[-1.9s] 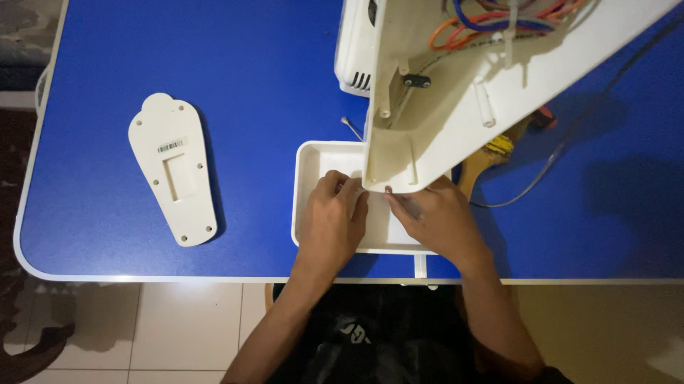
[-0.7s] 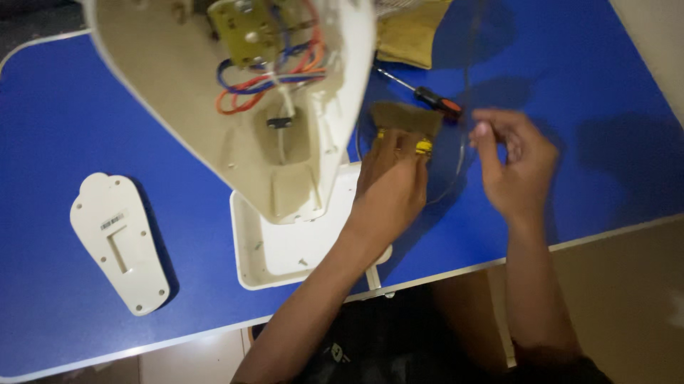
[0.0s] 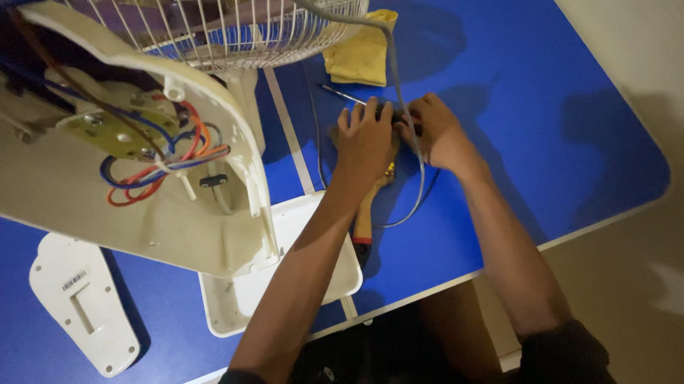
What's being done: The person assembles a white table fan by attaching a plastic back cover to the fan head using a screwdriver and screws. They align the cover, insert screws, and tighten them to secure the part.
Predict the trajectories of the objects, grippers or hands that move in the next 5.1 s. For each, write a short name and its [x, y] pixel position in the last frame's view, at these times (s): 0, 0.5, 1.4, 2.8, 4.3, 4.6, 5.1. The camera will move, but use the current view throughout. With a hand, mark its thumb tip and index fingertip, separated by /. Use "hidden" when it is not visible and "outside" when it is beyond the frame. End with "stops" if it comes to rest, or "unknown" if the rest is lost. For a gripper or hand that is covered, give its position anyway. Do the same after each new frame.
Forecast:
black and red screwdriver: [395, 114] [475, 107] [319, 254] [341, 262] [325, 250] [312, 255] [308, 259]
small silver screw: hidden hidden hidden [216, 266] hidden hidden [229, 286]
left hand: [392, 130]/[388, 100] [390, 154]/[386, 108] [230, 282]/[224, 269] [219, 277]/[227, 266] [242, 279]/[242, 272] [245, 283]/[244, 275] [251, 349]/[252, 301]
right hand: [400, 123]/[407, 111] [494, 118]/[499, 114] [365, 236]/[358, 232] [388, 257]/[378, 244] [335, 247]/[352, 229] [324, 247]/[340, 220] [293, 382]/[291, 320]

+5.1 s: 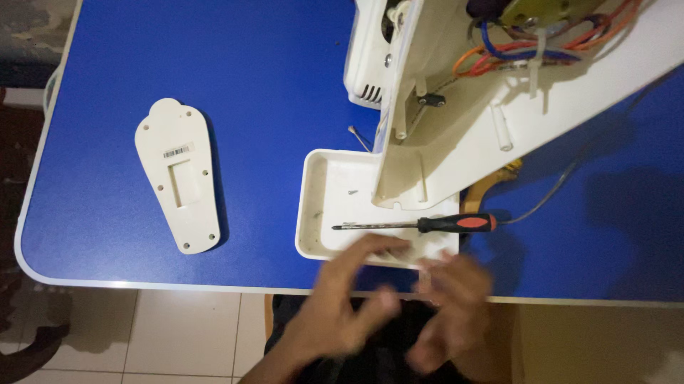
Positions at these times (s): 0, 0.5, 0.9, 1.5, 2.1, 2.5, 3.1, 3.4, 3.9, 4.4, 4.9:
white plastic back cover: [178, 175] [178, 175] [178, 175] [178, 175] [180, 187] [190, 177] [263, 129] [457, 146] [466, 85] [468, 74] [468, 70]
left hand: [395, 296]/[404, 246] [384, 327]/[397, 304] [406, 310]/[390, 243] [357, 306]/[331, 235] [173, 237]/[141, 223] [191, 244]/[159, 223] [253, 254]/[197, 263] [344, 250]/[310, 248] [365, 207]/[347, 189] [366, 195]/[352, 179] [372, 169]/[348, 148]
right hand: [412, 348]/[417, 283] [345, 354]/[354, 332] [354, 345]/[333, 298] [298, 319]/[265, 286] [191, 235]/[204, 184] [203, 233]/[209, 176] [299, 252]/[334, 201] [426, 216]/[458, 190] [459, 181]/[518, 151] [464, 170]/[514, 142] [468, 158]/[509, 124]

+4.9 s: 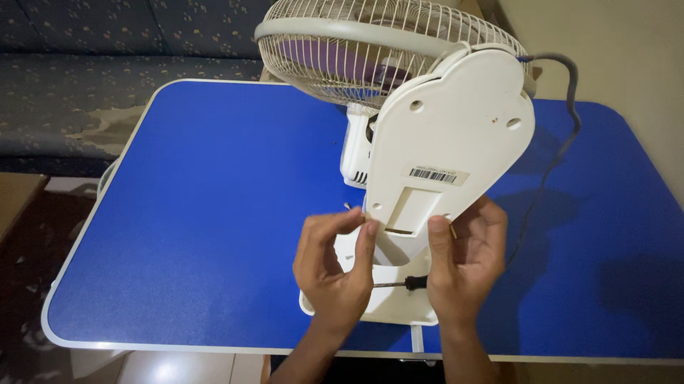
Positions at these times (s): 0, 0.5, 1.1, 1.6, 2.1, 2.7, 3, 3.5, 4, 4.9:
left hand: [372, 224]/[356, 208] [394, 160]/[366, 101] [409, 149]/[398, 83] [401, 140]/[395, 88] [408, 142]/[400, 90] [410, 152]/[406, 95] [415, 155]/[401, 103] [418, 156]/[405, 101] [416, 159]/[395, 99] [434, 255]/[375, 197]
right hand: [438, 218]/[465, 196] [436, 203]/[478, 169] [470, 147]/[492, 115] [471, 147]/[495, 118] [475, 141]/[492, 115] [483, 150]/[507, 109] [489, 142]/[495, 123] [492, 142]/[498, 119] [491, 146]/[498, 123] [502, 151]/[505, 127]

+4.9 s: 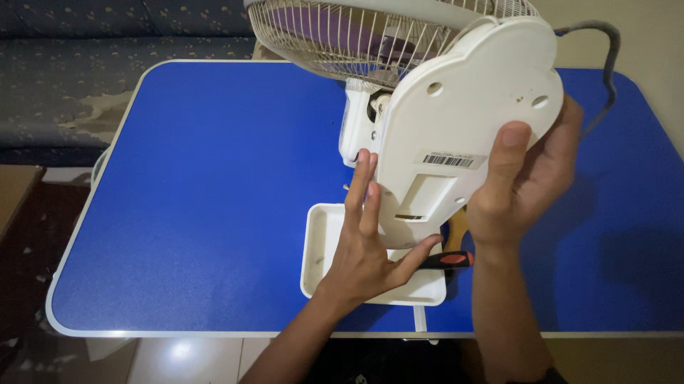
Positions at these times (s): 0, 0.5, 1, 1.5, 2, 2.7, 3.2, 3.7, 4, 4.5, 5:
white plastic back cover: [457, 139] [456, 141] [452, 139] [446, 156] stops
black and red screwdriver: [427, 261] [427, 261] [427, 261] [427, 261] [406, 276] [416, 279] [420, 285] [431, 297] [450, 286] [463, 283] [469, 280]
small silver screw: hidden hidden hidden hidden hidden hidden [346, 270] [327, 246] [343, 233] [379, 227] [386, 218]
left hand: [437, 240]/[374, 183] [439, 241]/[371, 185] [438, 247]/[367, 188] [402, 287]/[342, 244] [345, 281]/[349, 267] [348, 284]/[352, 277] [345, 274]/[343, 267] [324, 247]/[319, 239] [338, 234]/[335, 226] [370, 228]/[372, 215] [379, 222]/[380, 206]
right hand: [515, 127]/[517, 99] [495, 150]/[529, 104] [480, 181]/[512, 126] [469, 298]/[470, 292] [402, 286]/[403, 283] [413, 288]/[413, 279] [423, 299]/[421, 283] [422, 308]/[429, 286] [439, 289]/[457, 267] [450, 288]/[473, 266] [451, 278]/[476, 261]

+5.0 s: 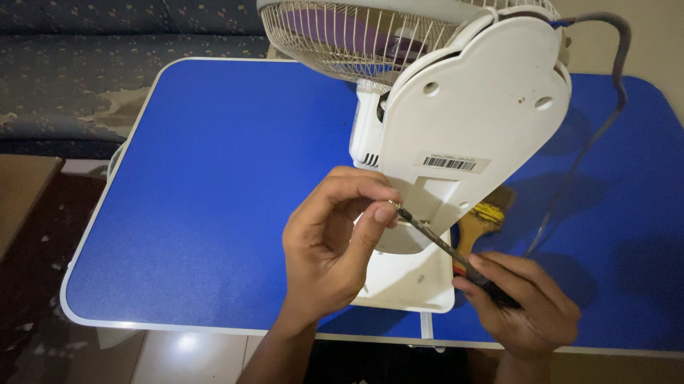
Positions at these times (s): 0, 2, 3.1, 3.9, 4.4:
white plastic back cover: [460, 143] [460, 143] [452, 162] [446, 158] [447, 162]
black and red screwdriver: [473, 272] [591, 336] [618, 311] [627, 319] [631, 331]
small silver screw: [393, 205] [407, 165] [419, 104] [422, 99] [428, 105]
left hand: [386, 209]/[387, 193] [399, 186]/[425, 158] [425, 150]/[413, 55] [421, 137]/[413, 57] [423, 134]/[426, 90]
right hand: [457, 273]/[482, 256] outside [614, 334]/outside [590, 334]/outside [593, 379]/[653, 340]

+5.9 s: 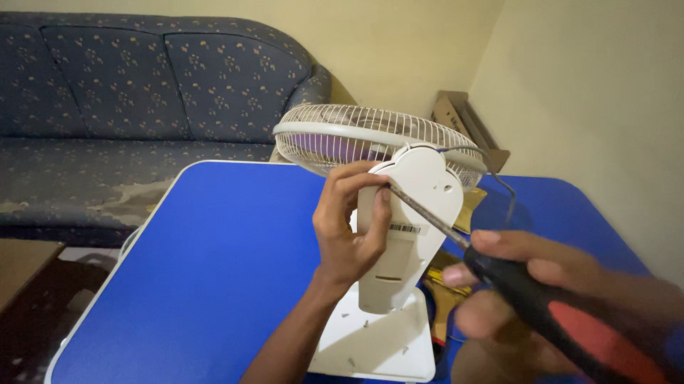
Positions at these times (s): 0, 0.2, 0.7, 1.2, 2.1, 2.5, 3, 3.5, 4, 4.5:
black and red screwdriver: [477, 254] [473, 252] [479, 281] [475, 300] [491, 292] [500, 291] [565, 235] [479, 199] stops
left hand: [385, 192]/[378, 175] [385, 190]/[378, 176] [382, 187]/[378, 158] [408, 213]/[390, 159] [384, 193]/[381, 180] [386, 191]/[380, 173] [390, 193]/[384, 177] [387, 189]/[377, 176] [360, 190]/[353, 158] [350, 202]/[327, 183]
right hand: [488, 280]/[564, 232] [475, 283]/[510, 215] [488, 325]/[496, 276] [479, 338]/[530, 312] [502, 327]/[526, 292] [519, 337]/[533, 313] [560, 244]/[564, 204] [434, 185]/[467, 193] [436, 185]/[470, 198] [439, 184]/[476, 198]

